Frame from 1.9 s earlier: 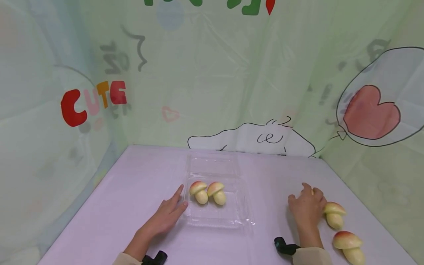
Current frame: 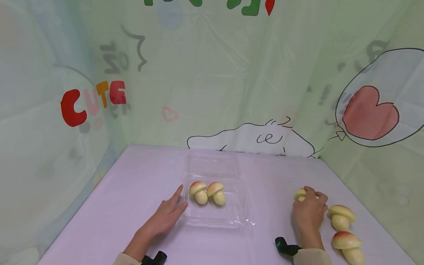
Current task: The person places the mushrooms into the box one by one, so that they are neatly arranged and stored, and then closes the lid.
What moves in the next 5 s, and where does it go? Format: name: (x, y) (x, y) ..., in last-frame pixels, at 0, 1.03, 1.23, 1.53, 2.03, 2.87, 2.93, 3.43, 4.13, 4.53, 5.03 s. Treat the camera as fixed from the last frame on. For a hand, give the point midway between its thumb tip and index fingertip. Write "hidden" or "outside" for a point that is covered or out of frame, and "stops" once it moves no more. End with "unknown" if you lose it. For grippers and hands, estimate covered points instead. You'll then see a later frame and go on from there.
cream toy mushroom with red cap: (304, 197) (304, 193) (303, 191) (301, 188) (298, 184) (289, 180) (288, 179) (282, 178) (275, 176) (270, 177) (265, 177)
right hand: (313, 194) (314, 191) (313, 189) (312, 187) (309, 182) (298, 178) (297, 178) (291, 177) (284, 175) (279, 175) (275, 176)

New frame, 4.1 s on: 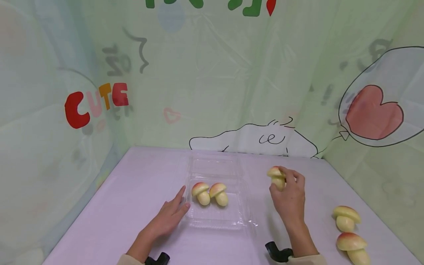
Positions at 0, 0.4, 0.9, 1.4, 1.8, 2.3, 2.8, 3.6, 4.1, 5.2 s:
cream toy mushroom with red cap: (278, 177) (273, 177) (267, 178) (259, 178) (252, 179) (242, 182) (237, 187) (236, 189) (236, 192) (235, 194)
right hand: (287, 176) (282, 176) (277, 177) (268, 177) (261, 178) (250, 182) (245, 186) (245, 190) (245, 193) (245, 194)

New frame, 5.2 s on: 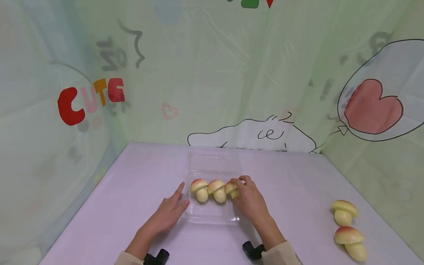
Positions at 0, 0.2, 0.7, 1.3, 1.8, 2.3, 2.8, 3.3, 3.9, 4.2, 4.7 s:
right hand: (244, 190) (244, 189) (244, 188) (247, 184) (255, 180) (263, 176) (270, 179) (275, 181) (282, 182) (286, 184) (292, 188)

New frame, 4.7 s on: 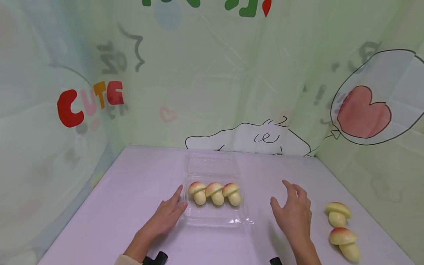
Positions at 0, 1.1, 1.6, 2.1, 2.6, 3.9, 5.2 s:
cream toy mushroom with red cap: (345, 244) (345, 244) (345, 244) hidden hidden (340, 239) (334, 228)
right hand: (288, 189) (311, 200) (320, 203) (332, 209) (340, 221) (350, 235) (343, 224)

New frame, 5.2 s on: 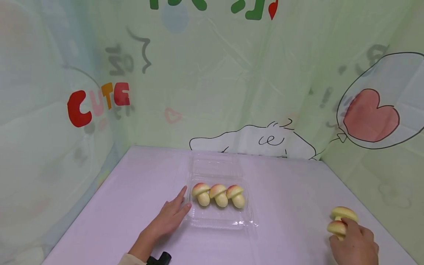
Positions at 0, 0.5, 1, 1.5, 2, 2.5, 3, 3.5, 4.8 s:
cream toy mushroom with red cap: (339, 233) (331, 228) (322, 222) (313, 217) (305, 212) (294, 205) (282, 200) (271, 196) (242, 195)
right hand: (349, 229) (340, 222) (332, 218) (321, 212) (314, 207) (302, 200) (290, 196) (280, 193) (251, 192)

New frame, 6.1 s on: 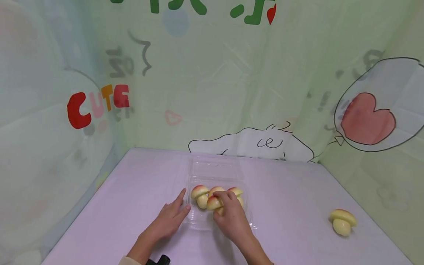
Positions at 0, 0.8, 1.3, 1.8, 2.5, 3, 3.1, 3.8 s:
cream toy mushroom with red cap: (216, 206) (213, 210) stops
right hand: (226, 204) (223, 208) (222, 208) (220, 209) (222, 207) (226, 201) (227, 200) (237, 195)

